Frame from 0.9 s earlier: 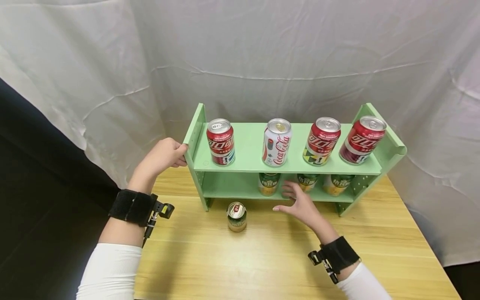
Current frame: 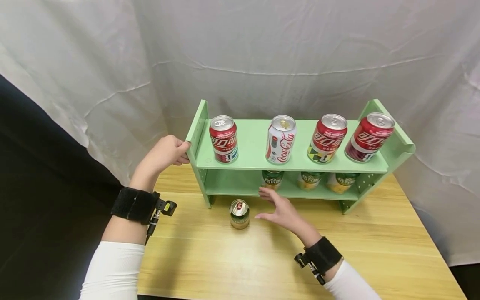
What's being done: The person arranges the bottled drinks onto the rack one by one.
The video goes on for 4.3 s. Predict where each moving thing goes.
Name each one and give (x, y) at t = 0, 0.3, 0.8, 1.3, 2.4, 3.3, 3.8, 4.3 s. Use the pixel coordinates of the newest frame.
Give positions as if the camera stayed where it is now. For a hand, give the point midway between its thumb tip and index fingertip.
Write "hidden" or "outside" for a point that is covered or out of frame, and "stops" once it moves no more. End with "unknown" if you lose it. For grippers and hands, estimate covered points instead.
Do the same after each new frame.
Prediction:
green and yellow drink can: (239, 214) (239, 214) (239, 214) (239, 214) (239, 213) (237, 217) (234, 210) (228, 202)
right hand: (259, 202) (250, 203) (242, 204) (238, 207) (239, 214) (236, 217) (234, 211) (228, 203)

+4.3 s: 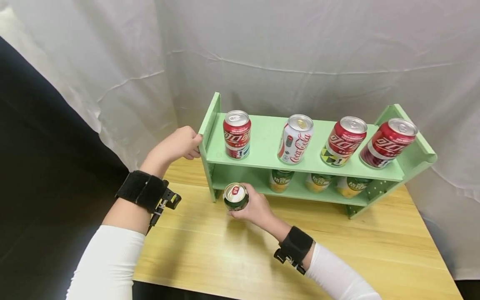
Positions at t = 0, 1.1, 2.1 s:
green and yellow drink can: (236, 198) (236, 178) (234, 173)
right hand: (236, 199) (236, 180) (235, 166)

